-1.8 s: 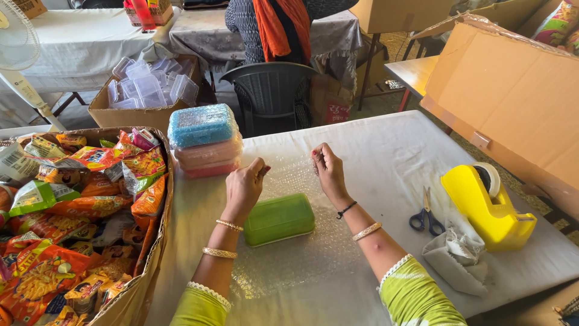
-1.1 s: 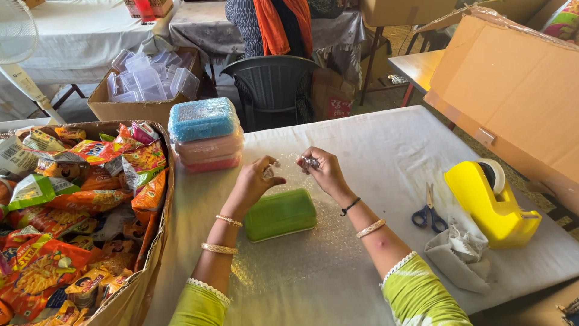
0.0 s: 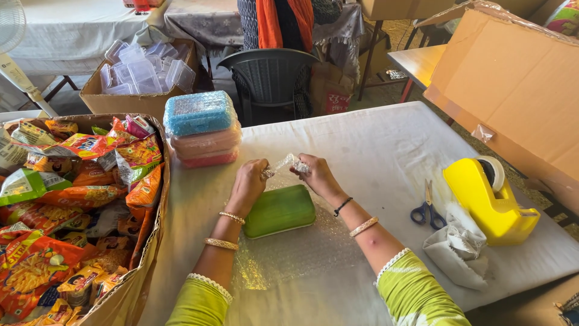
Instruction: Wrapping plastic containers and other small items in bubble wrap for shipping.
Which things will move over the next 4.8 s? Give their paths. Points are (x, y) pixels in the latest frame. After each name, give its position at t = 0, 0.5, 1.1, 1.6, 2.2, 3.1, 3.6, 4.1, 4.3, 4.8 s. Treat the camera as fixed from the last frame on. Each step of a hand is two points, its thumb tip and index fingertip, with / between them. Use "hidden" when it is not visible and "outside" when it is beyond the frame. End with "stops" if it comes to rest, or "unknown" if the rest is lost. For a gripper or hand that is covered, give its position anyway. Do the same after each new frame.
left hand: (263, 172)/(264, 172) (271, 188)/(266, 170) (265, 181)/(261, 173) (250, 176)/(253, 171) (241, 168)/(237, 163) (247, 170)/(234, 170) (240, 171)/(238, 166) (258, 188)/(252, 172) (260, 186)/(253, 181) (257, 183)/(253, 180)
right hand: (288, 169)/(298, 170) (291, 182)/(292, 175) (291, 176)/(294, 171) (306, 176)/(303, 174) (302, 163)/(298, 161) (305, 154)/(304, 152) (305, 152)/(309, 156) (295, 172)/(299, 160) (296, 172)/(301, 172) (300, 167)/(302, 166)

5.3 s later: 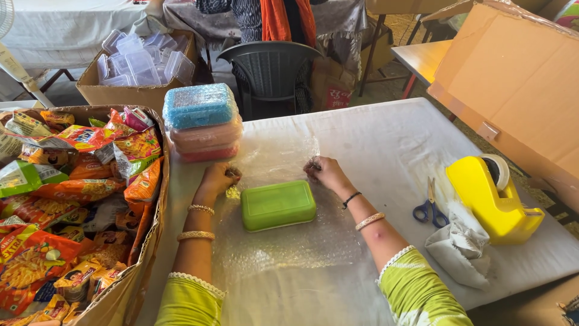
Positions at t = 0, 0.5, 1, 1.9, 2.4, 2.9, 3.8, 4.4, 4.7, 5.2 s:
clear bubble wrap sheet: (284, 214) (284, 214) (285, 214) (282, 212) (275, 206) (271, 214) (279, 217) stops
left hand: (241, 179)/(238, 176) (239, 180)/(239, 176) (241, 192)/(239, 184) (240, 192)/(228, 172) (237, 192)/(220, 176) (238, 171)/(236, 164) (258, 220)/(259, 207) (251, 230)/(245, 228) (280, 200)/(283, 179) (279, 214)/(285, 183)
right hand: (307, 169)/(307, 169) (304, 170)/(307, 170) (310, 172)/(320, 171) (304, 182)/(315, 165) (304, 178)/(316, 164) (303, 166)/(302, 155) (315, 213)/(305, 209) (286, 219)/(271, 209) (287, 216)/(277, 211) (283, 270)/(286, 250)

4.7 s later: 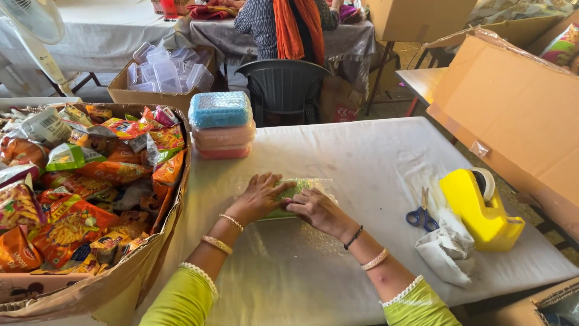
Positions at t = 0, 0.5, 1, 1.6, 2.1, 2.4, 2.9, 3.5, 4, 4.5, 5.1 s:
clear bubble wrap sheet: (293, 214) (291, 214) (288, 212) (283, 205) (275, 206) (276, 202) (281, 199) (279, 200) (276, 199) (282, 197) (282, 199)
left hand: (290, 201)/(293, 182) (288, 214)/(295, 185) (290, 214)/(288, 188) (280, 215)/(287, 190) (256, 240)/(248, 218) (245, 227)/(246, 220) (267, 214)/(261, 197) (254, 197)/(244, 200) (248, 189)/(245, 178) (282, 175)/(272, 186) (274, 180)/(272, 187)
right hand: (296, 215)/(287, 209) (290, 265)/(294, 247) (291, 258)/(292, 242) (300, 198)/(297, 196) (293, 192)/(293, 185) (292, 194)/(282, 184) (294, 191)/(285, 190) (291, 197)/(295, 187) (291, 196)/(291, 176) (293, 195)/(292, 177) (276, 170)/(287, 187)

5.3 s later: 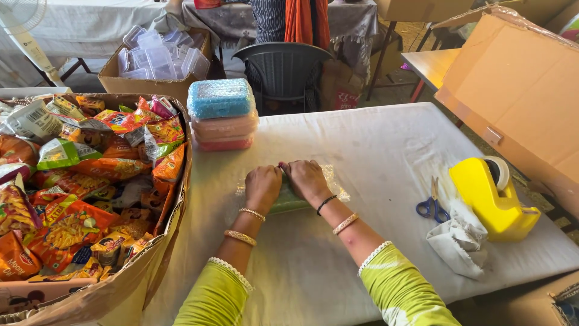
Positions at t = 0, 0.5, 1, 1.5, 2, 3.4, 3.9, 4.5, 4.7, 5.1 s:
green plastic container: (288, 192) (288, 192) (288, 192) (288, 192) (288, 190) (287, 192) (288, 190) (289, 190) (289, 190) (283, 204)
clear bubble wrap sheet: (288, 192) (289, 190) (290, 190) (289, 190) (287, 191) (286, 195) (287, 193) (288, 193) (288, 193) (280, 208)
left hand: (278, 167)/(274, 178) (278, 166)/(269, 178) (280, 167)/(269, 174) (275, 163)/(266, 176) (285, 170)/(272, 167) (282, 200)/(276, 164) (270, 202)/(270, 166) (271, 201)/(271, 166) (271, 201)/(271, 167) (270, 215)/(265, 191)
right hand: (281, 163)/(292, 177) (288, 167)/(302, 170) (290, 162)/(297, 168) (294, 159)/(303, 171) (291, 164)/(301, 169) (296, 187)/(292, 171) (305, 190)/(295, 168) (310, 194)/(298, 168) (309, 192)/(298, 168) (318, 180)/(317, 175)

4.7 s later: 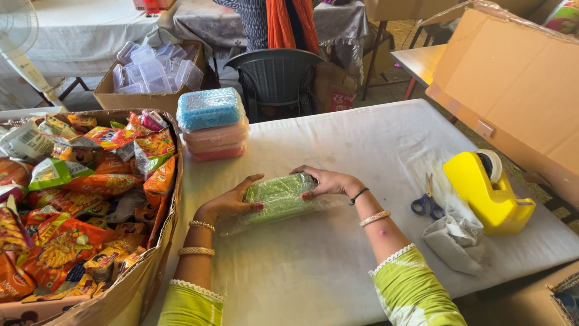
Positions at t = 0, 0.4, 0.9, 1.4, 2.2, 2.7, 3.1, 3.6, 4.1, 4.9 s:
green plastic container: (280, 197) (277, 211) (282, 213) (287, 207) (286, 192) stops
clear bubble wrap sheet: (280, 200) (275, 215) (277, 222) (285, 214) (287, 187) stops
left hand: (263, 209)/(263, 175) (264, 223)/(259, 199) (291, 204)/(278, 191) (290, 196)/(275, 168) (279, 153)/(271, 139) (276, 149)/(267, 155) (273, 145)/(270, 146) (263, 143)/(265, 145) (264, 145)/(257, 158) (263, 155)/(256, 153)
right hand: (301, 198)/(290, 174) (311, 185)/(310, 179) (302, 180)/(311, 169) (308, 166)/(309, 158) (285, 149)/(287, 134) (285, 148)/(293, 149) (289, 140)/(288, 142) (290, 138)/(288, 139) (296, 137)/(303, 138) (294, 142)/(301, 145)

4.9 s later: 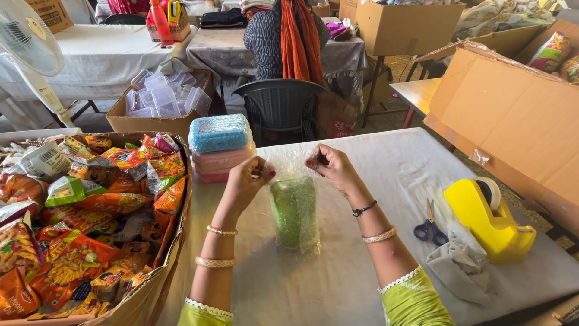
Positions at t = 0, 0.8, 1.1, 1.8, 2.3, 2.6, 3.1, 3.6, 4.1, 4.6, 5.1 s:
left hand: (274, 173)/(267, 171) (285, 172)/(272, 175) (289, 173)/(282, 167) (290, 171)/(286, 164) (286, 170)/(283, 164) (284, 172)/(284, 164) (275, 168)/(271, 164) (277, 164)/(271, 165) (281, 166)/(272, 168) (282, 175)/(274, 173) (281, 173)/(276, 171)
right hand: (305, 161)/(312, 164) (297, 175)/(299, 168) (294, 173)/(295, 166) (294, 167)/(298, 166) (294, 168)/(293, 160) (289, 167)/(290, 161) (300, 160)/(300, 160) (299, 156)/(305, 161) (299, 161)/(303, 163) (302, 159)/(309, 165) (308, 179)/(312, 176)

